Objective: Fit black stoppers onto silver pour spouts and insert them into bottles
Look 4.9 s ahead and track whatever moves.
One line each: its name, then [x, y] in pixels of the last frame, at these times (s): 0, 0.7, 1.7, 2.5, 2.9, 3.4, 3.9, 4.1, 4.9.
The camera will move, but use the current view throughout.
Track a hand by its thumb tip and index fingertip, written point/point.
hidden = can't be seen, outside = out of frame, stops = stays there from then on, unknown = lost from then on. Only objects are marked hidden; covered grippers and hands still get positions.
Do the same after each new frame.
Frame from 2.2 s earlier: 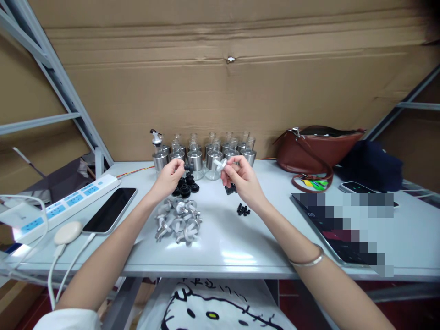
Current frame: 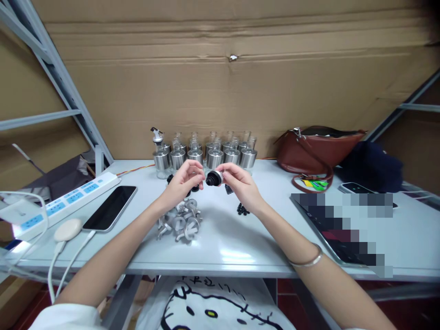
silver pour spout: [219, 177] [216, 180] [210, 178] [209, 182] [210, 187] [211, 189] [211, 179] [211, 176] [210, 171]
black ribbed stopper: [212, 179] [215, 185] [209, 182] [208, 187] [210, 193] [211, 194] [211, 184] [212, 181] [210, 177]
left hand: [205, 176]/[202, 172] [213, 189]/[211, 177] [210, 189]/[203, 171] [207, 195]/[199, 179] [207, 201]/[203, 186] [207, 202]/[202, 189] [209, 193]/[199, 184] [209, 188]/[202, 180] [213, 186]/[212, 172]
right hand: [220, 173]/[217, 173] [215, 177]/[214, 179] [210, 186]/[209, 178] [212, 193]/[210, 184] [215, 201]/[212, 191] [216, 202]/[216, 194] [210, 192]/[213, 184] [209, 188]/[213, 182] [212, 182]/[216, 180]

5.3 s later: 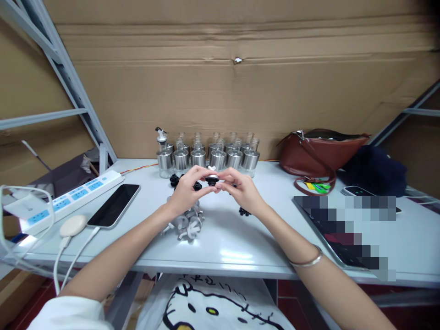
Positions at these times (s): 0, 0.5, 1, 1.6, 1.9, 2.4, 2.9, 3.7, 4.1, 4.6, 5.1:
black ribbed stopper: [212, 181] [212, 183] [213, 181] [212, 184] [212, 185] [213, 187] [214, 188] [215, 188] [213, 186] [214, 188] [216, 190]
black flip lever cap: hidden hidden hidden hidden hidden [243, 190] [222, 167] [219, 171] stops
left hand: [216, 188]/[218, 175] [218, 191]/[217, 176] [216, 188]/[218, 174] [211, 186]/[215, 176] [212, 186]/[217, 178] [214, 189]/[219, 181] [213, 189]/[220, 181] [215, 190]/[222, 182] [214, 190]/[221, 181] [215, 191]/[222, 183] [216, 193]/[223, 184]
right hand: [216, 183]/[218, 181] [217, 183]/[216, 180] [219, 179]/[216, 178] [250, 176]/[243, 179] [246, 185]/[244, 187] [246, 186]/[244, 188] [229, 170]/[227, 171] [224, 174]/[222, 176] [222, 177]/[220, 177] [225, 174]/[220, 173] [225, 174]/[221, 175]

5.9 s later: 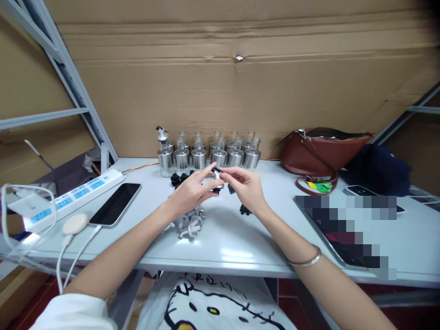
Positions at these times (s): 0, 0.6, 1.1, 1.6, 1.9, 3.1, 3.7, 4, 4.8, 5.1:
right hand: [221, 175]/[218, 171] [224, 174]/[225, 173] [224, 171]/[226, 173] [222, 172]/[226, 175] [222, 172]/[226, 176] [223, 173]/[220, 170] [219, 178]/[218, 168] [216, 185]/[218, 171] [216, 182]/[219, 175] [216, 181]/[218, 176]

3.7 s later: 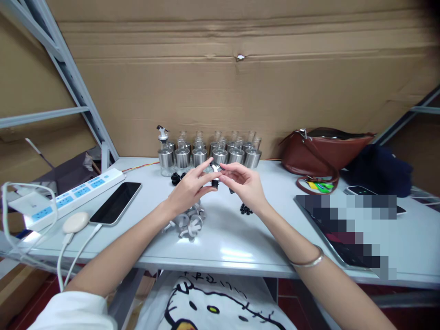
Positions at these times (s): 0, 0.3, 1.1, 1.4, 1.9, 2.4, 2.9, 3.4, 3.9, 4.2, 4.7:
silver pour spout: [216, 171] [216, 173] [215, 172] [215, 173] [221, 178] [225, 178] [227, 175] [233, 169] [243, 162] [244, 156] [236, 162]
black ribbed stopper: [215, 183] [214, 185] [215, 184] [215, 185] [220, 190] [224, 187] [228, 184] [234, 177] [243, 171] [242, 164] [234, 170]
black flip lever cap: [216, 165] [216, 167] [218, 170] [217, 170] [223, 169] [225, 167] [226, 166] [233, 160] [245, 151] [250, 140] [243, 147]
glass bottle with steel sleeve: [184, 159] [184, 159] [184, 159] [184, 159] [184, 159] [184, 159] [183, 156] [184, 148] [227, 197] [225, 208] [226, 215]
left hand: [215, 188]/[221, 176] [215, 190]/[220, 179] [217, 188]/[221, 176] [218, 190]/[220, 177] [219, 193]/[228, 184] [214, 187]/[209, 160] [184, 152]/[185, 138] [184, 130]/[178, 122] [233, 168]/[214, 148] [234, 180]/[217, 157] [238, 187]/[225, 153]
right hand: [220, 177]/[219, 167] [217, 184]/[218, 171] [216, 181]/[220, 174] [216, 180]/[218, 175] [227, 168]/[216, 176] [228, 169]/[221, 176] [230, 168]/[223, 176] [236, 161]/[228, 165] [252, 160]/[249, 159] [236, 177]/[251, 151] [239, 182]/[238, 162]

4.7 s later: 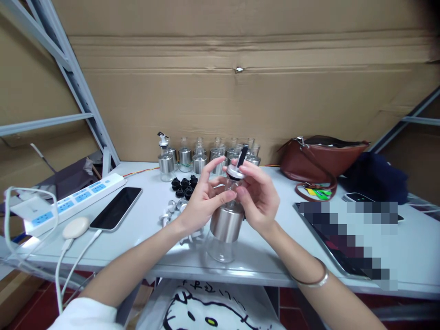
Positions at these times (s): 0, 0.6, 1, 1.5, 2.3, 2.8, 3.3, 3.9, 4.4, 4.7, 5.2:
silver pour spout: [236, 170] [233, 171] [233, 180] hidden [222, 185] [216, 186] [235, 158] [238, 139] [189, 124] [183, 130] [186, 140]
black ribbed stopper: [234, 178] [232, 178] [232, 187] hidden [223, 194] [220, 194] [235, 168] [234, 149] [188, 131] [183, 137] [186, 147]
black flip lever cap: [242, 156] [234, 154] [235, 161] [214, 146] [215, 166] [210, 173] [233, 149] [243, 127] [190, 116] [183, 123] [187, 134]
glass bottle with steel sleeve: [226, 222] [226, 223] [226, 225] [226, 209] [233, 227] [231, 231] [235, 205] [222, 178] [188, 154] [185, 157] [186, 163]
left hand: [238, 194]/[225, 161] [235, 194]/[228, 168] [234, 193]/[225, 178] [225, 179]/[208, 168] [213, 174]/[210, 146] [213, 172]/[209, 164] [243, 208]/[231, 172] [221, 182]/[215, 155] [190, 153]/[181, 139] [189, 155]/[179, 144] [190, 163]/[184, 155]
right hand: [238, 190]/[238, 170] [236, 191]/[235, 169] [237, 187]/[235, 180] [215, 213]/[229, 167] [239, 228]/[215, 218] [233, 226]/[214, 219] [233, 179]/[221, 183] [232, 183]/[224, 161] [234, 174]/[232, 162] [230, 177]/[227, 165] [233, 176]/[228, 169]

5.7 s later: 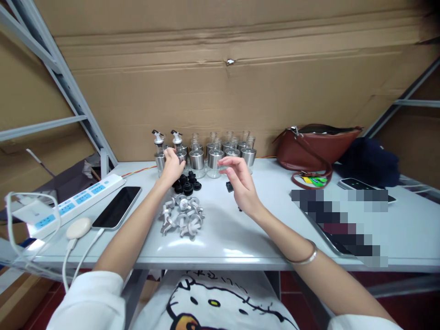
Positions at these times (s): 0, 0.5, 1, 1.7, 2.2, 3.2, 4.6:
silver pour spout: hidden hidden [194, 198] [212, 179] [216, 186] stops
small black plug: hidden hidden hidden hidden hidden [239, 199] [227, 184]
left hand: [184, 162]/[179, 152] [197, 185]/[197, 187] [198, 197]/[197, 197] [208, 187]/[215, 186] [213, 189]/[221, 190] [208, 190]/[217, 195] [208, 190]/[212, 193]
right hand: [228, 167]/[223, 164] [218, 175]/[215, 175] [219, 176]/[216, 169] [215, 174]/[211, 178] [213, 179]/[219, 181] [241, 197]/[238, 199] [224, 181]/[227, 181]

